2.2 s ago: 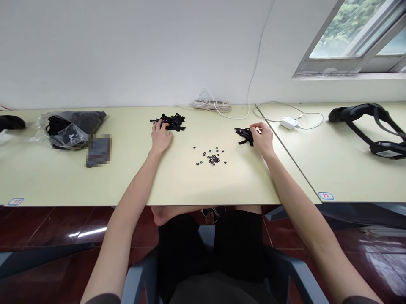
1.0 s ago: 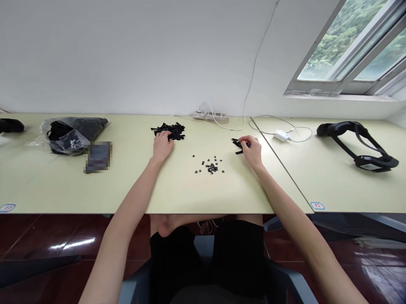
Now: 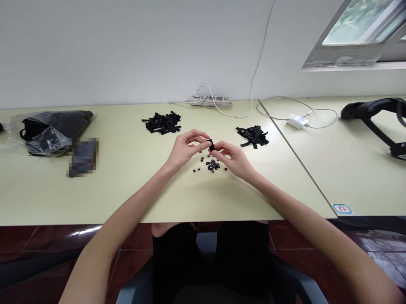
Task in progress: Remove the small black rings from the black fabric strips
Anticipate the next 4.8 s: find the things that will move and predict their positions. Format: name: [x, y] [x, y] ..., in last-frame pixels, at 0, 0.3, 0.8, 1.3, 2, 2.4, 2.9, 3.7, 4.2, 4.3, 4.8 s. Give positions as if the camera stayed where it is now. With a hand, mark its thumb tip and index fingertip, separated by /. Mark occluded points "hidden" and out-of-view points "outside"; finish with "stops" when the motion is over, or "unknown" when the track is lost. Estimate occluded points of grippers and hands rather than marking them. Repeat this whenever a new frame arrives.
black fabric strip: [211, 144] [212, 144] [216, 141] [214, 144] [214, 146] [212, 145] [217, 148] [218, 150] [217, 148] [217, 148] [214, 150]
left hand: [214, 143]/[208, 141] [214, 142]/[211, 141] [213, 140]/[209, 140] [213, 142]/[211, 142] [214, 147]/[208, 143] [214, 146]/[208, 145] [216, 152]/[212, 151] [217, 152]/[214, 154] [217, 149]/[210, 153] [217, 149]/[211, 153] [218, 149]/[214, 155]
right hand: [210, 152]/[210, 152] [211, 151]/[214, 154] [217, 143]/[219, 148] [213, 150]/[213, 146] [216, 151]/[219, 150] [215, 151]/[217, 152] [219, 147]/[218, 149] [220, 150]/[222, 152] [216, 149]/[218, 152] [215, 150]/[218, 152] [214, 150]/[218, 157]

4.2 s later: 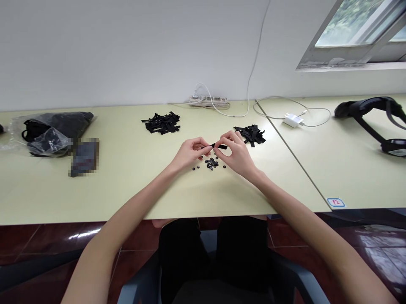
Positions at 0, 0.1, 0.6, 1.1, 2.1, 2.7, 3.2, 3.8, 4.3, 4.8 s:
black fabric strip: [215, 146] [215, 146] [213, 149] [214, 151] [214, 151] [215, 150] [215, 151] [215, 151] [214, 152] [217, 154]
left hand: [216, 147]/[209, 151] [216, 147]/[210, 151] [217, 147]/[212, 153] [218, 149]/[213, 155] [219, 150]/[214, 156] [220, 149]/[214, 156] [219, 151]/[213, 157] [218, 148]/[213, 155] [213, 151]/[210, 156] [216, 155]/[211, 160]
right hand: [215, 148]/[217, 150] [214, 148]/[216, 151] [213, 148]/[217, 155] [216, 149]/[220, 157] [217, 151]/[221, 156] [218, 151]/[222, 157] [218, 153]/[224, 158] [216, 150]/[220, 157] stops

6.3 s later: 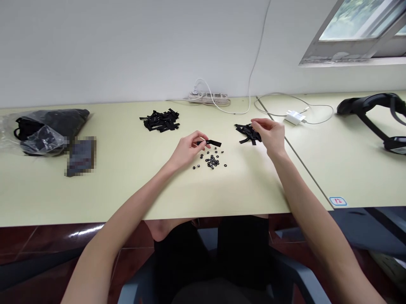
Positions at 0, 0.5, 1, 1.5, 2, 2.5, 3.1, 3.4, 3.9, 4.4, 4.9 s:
black fabric strip: [210, 142] [212, 145] [212, 146] [210, 145] [212, 147] [237, 125] hidden hidden hidden hidden hidden
black fabric strip: hidden hidden hidden hidden hidden hidden hidden hidden hidden [167, 130] [193, 128]
left hand: [207, 142]/[207, 142] [210, 143]/[208, 146] [211, 144]/[208, 146] [211, 143]/[209, 147] [214, 144]/[211, 149] [205, 136]/[203, 142] [168, 132]/[170, 129] [172, 135]/[175, 128] [173, 135]/[174, 132] [171, 130]/[171, 130] [198, 128]/[192, 131]
right hand: [251, 124]/[250, 122] [255, 125]/[253, 123] [254, 126]/[247, 124] [211, 148]/[209, 148] [213, 146]/[213, 148] [238, 122]/[239, 130] [256, 123]/[257, 124] [255, 123]/[257, 122] [254, 125]/[254, 123] [259, 122]/[256, 118] [222, 139]/[218, 136]

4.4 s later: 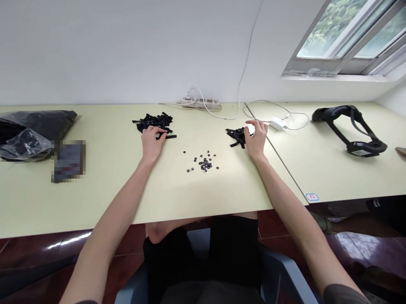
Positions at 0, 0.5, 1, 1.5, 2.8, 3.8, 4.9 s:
black fabric strip: [162, 133] [188, 133] [205, 149] [209, 146] [205, 147] [203, 152] [200, 145]
left hand: [165, 133]/[165, 134] [193, 134]/[187, 136] [212, 151]/[197, 153] [207, 148]/[204, 146] [210, 148]/[206, 152] [211, 153]/[210, 157] [205, 146]/[202, 150]
right hand: [247, 128]/[245, 124] [215, 143]/[212, 141] [208, 152]/[206, 151] [208, 148]/[209, 146] [209, 148]/[215, 154] [211, 153]/[216, 158] [210, 156]/[210, 160]

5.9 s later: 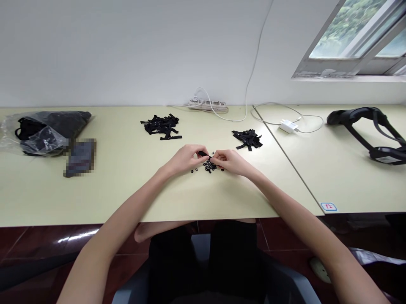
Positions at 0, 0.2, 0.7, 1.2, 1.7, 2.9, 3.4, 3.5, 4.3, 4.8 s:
black fabric strip: [207, 156] [207, 155] [213, 151] [251, 134] hidden hidden hidden hidden hidden hidden
black fabric strip: hidden hidden hidden hidden hidden [199, 146] [207, 147] [208, 149] stops
left hand: [209, 157]/[208, 160] [209, 157]/[208, 160] [207, 150]/[205, 155] [171, 140]/[174, 137] [171, 139]/[174, 141] [200, 144]/[201, 143] [209, 152]/[209, 151] [210, 153]/[210, 153] [213, 155]/[211, 156] [213, 152]/[211, 155]
right hand: [209, 159]/[217, 166] [209, 159]/[218, 165] [215, 150]/[218, 154] [257, 134]/[257, 133] [250, 134]/[244, 134] [213, 155]/[204, 158] [213, 152]/[207, 152] [212, 152]/[209, 153] stops

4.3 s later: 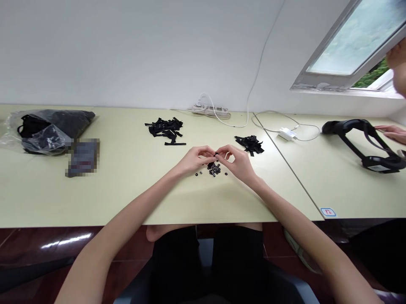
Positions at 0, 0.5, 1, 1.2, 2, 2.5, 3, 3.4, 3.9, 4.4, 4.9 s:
black fabric strip: [216, 155] [215, 155] [215, 157] [216, 157] [217, 158] [220, 158] [217, 155] [213, 151] [215, 155] [236, 135] hidden
left hand: [219, 159]/[216, 159] [219, 156]/[217, 159] [219, 158]/[217, 161] [218, 159]/[216, 162] [219, 160]/[218, 163] [223, 159]/[221, 162] [219, 157]/[215, 159] [213, 152]/[211, 153] [215, 155]/[214, 160] [202, 160]/[200, 156] [208, 164]/[210, 161]
right hand: [216, 156]/[218, 157] [217, 153]/[218, 157] [219, 156]/[218, 159] [219, 157]/[217, 160] [219, 158]/[217, 161] [221, 156]/[219, 159] [220, 155]/[223, 162] [217, 162]/[216, 163] [218, 156]/[219, 157] [240, 138]/[242, 139] [261, 137]/[259, 135]

